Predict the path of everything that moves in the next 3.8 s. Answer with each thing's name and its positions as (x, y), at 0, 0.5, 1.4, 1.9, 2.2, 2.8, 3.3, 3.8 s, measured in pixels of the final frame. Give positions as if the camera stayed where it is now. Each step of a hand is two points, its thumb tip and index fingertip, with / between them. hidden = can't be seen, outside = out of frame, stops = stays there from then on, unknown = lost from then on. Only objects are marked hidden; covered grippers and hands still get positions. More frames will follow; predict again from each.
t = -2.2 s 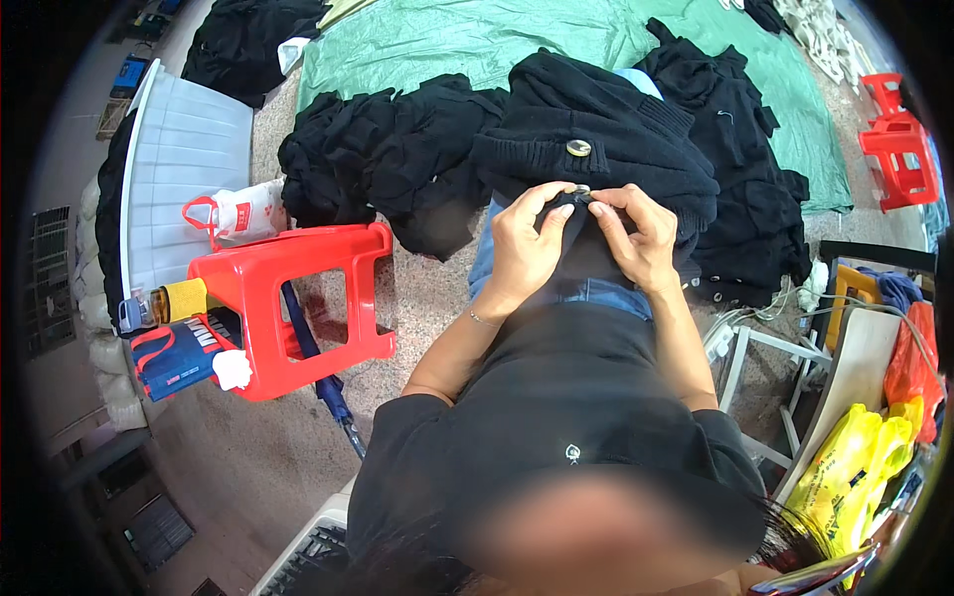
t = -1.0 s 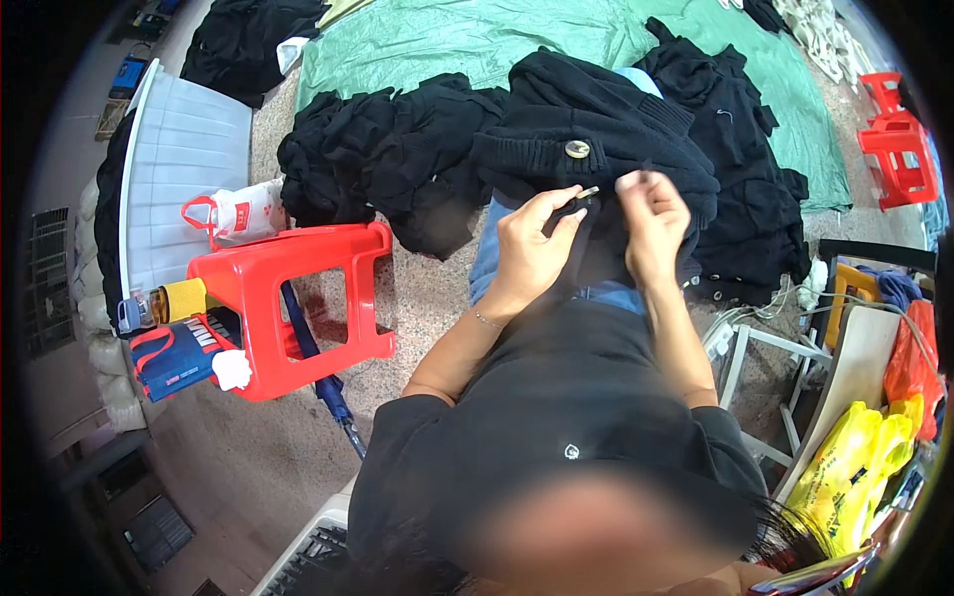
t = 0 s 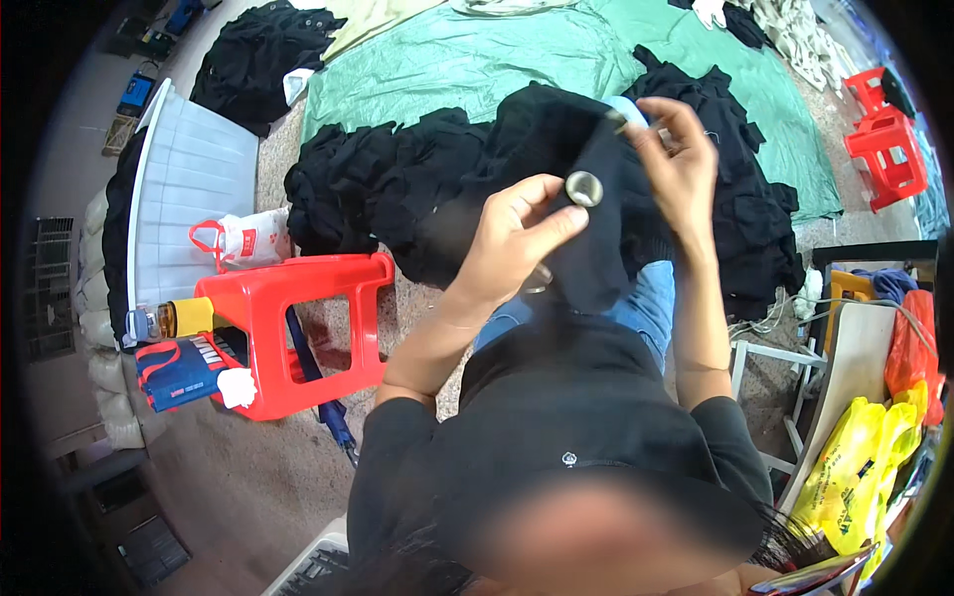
small metal thread snips: hidden (628, 202) (602, 195) (603, 196) (603, 181) (585, 207) (589, 208) (610, 193)
left hand: (582, 219)/(585, 205) (569, 201)/(564, 193) (576, 204)/(572, 194) (572, 212)/(564, 194) (559, 208)/(554, 184) (555, 207)/(559, 192) stops
right hand: (641, 128)/(642, 113) (599, 198)/(605, 169) (598, 199)/(607, 185) (585, 200)/(582, 185) (597, 184)/(587, 174) (581, 213)/(586, 195) (585, 212)/(592, 197) (614, 190)/(600, 183)

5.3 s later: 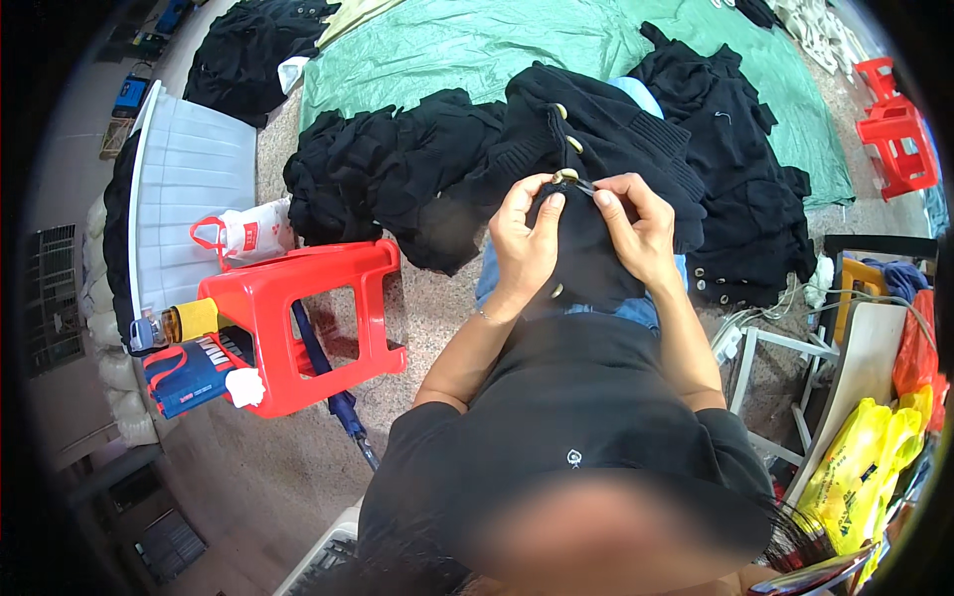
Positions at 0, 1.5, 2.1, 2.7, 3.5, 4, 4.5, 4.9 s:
small metal thread snips: (599, 195) (629, 200) (651, 147) (622, 197) (604, 207) stops
left hand: (557, 195)/(553, 180) (567, 203)/(562, 182) (580, 208)/(580, 206) (578, 211)/(577, 181) (568, 205)/(567, 188) stops
right hand: (598, 192)/(600, 187) (601, 193)/(603, 171) (635, 148)/(635, 131) (591, 197)/(592, 190) (600, 212)/(604, 198) stops

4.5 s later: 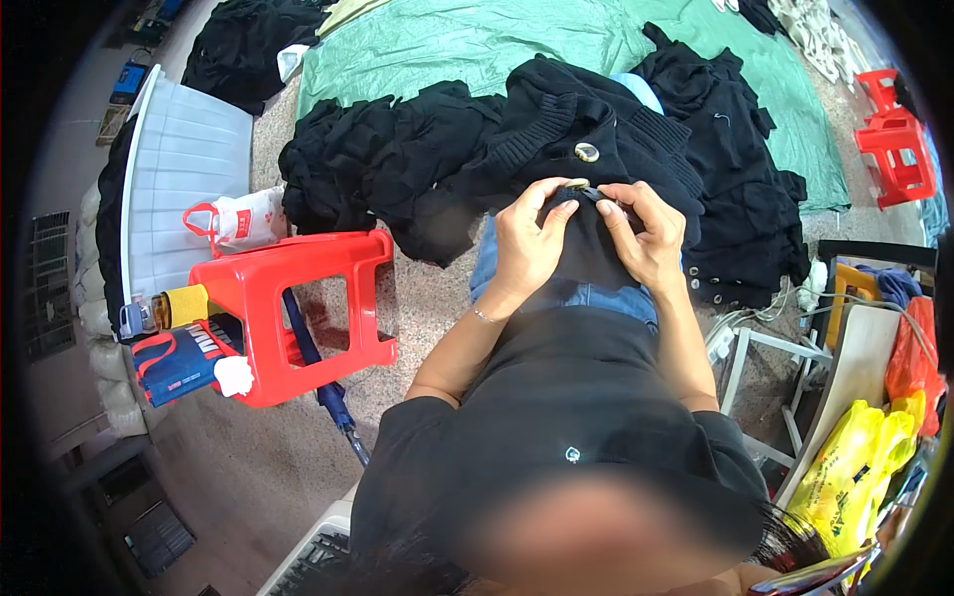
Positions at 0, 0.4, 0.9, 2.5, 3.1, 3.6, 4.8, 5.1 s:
black knit cardigan with gold buttons: (589, 150) (588, 151) (589, 151) (606, 157) (603, 154) (608, 161) (591, 155) (591, 155)
small metal thread snips: (605, 201) (603, 203) (636, 193) (619, 211) (613, 207) (645, 280) (604, 201) (602, 201)
left hand: (572, 201)/(569, 183) (571, 202)/(570, 183) (578, 208)/(573, 184) (593, 204)/(588, 197) (591, 209)/(589, 196) (597, 269)/(595, 246) (571, 199)/(574, 181) (571, 200)/(572, 183)
right hand: (602, 203)/(608, 192) (599, 206)/(606, 195) (610, 189)/(610, 170) (612, 216)/(629, 199) (608, 213)/(622, 201) (629, 264)/(621, 225) (597, 206)/(602, 193) (596, 206)/(605, 192)

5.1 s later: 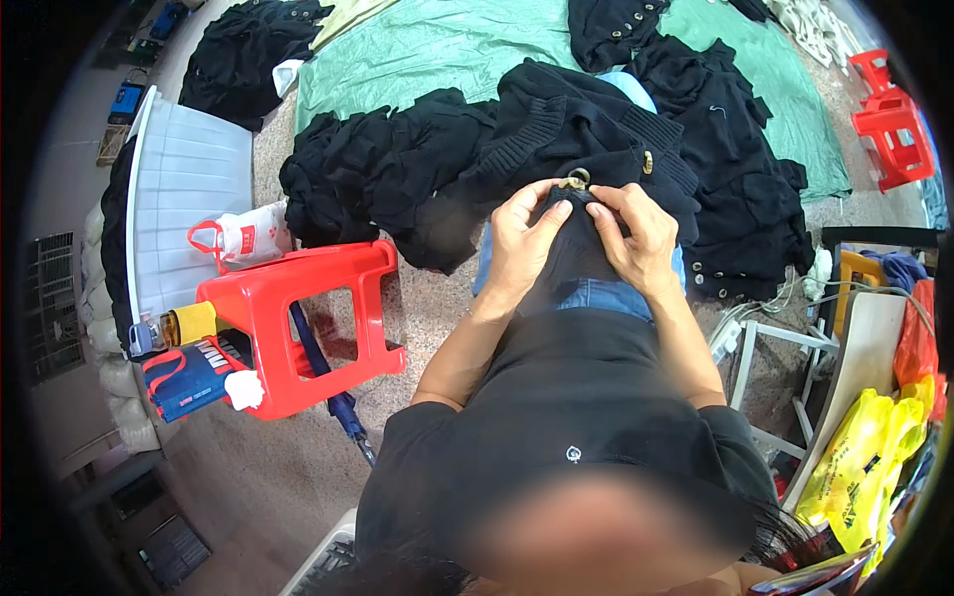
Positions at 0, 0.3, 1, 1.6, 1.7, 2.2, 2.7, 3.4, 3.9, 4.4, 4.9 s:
small metal thread snips: (598, 203) (597, 204) (616, 201) (633, 198) (612, 204) (608, 198) (596, 203) (608, 200) (619, 196) (623, 198) (603, 203)
left hand: (566, 203)/(567, 185) (567, 205)/(567, 187) (586, 225)/(576, 192) (564, 202)/(566, 190) (569, 203)/(570, 187) (569, 197)/(564, 193) (579, 206)/(571, 202) stops
right hand: (591, 207)/(599, 193) (590, 210)/(597, 194) (633, 168)/(636, 159) (618, 194)/(615, 175) (601, 208)/(595, 178) (606, 208)/(617, 187) (595, 212)/(608, 194) (612, 202)/(595, 172) (593, 187)/(591, 182) (596, 190)/(593, 174) (603, 210)/(608, 193)

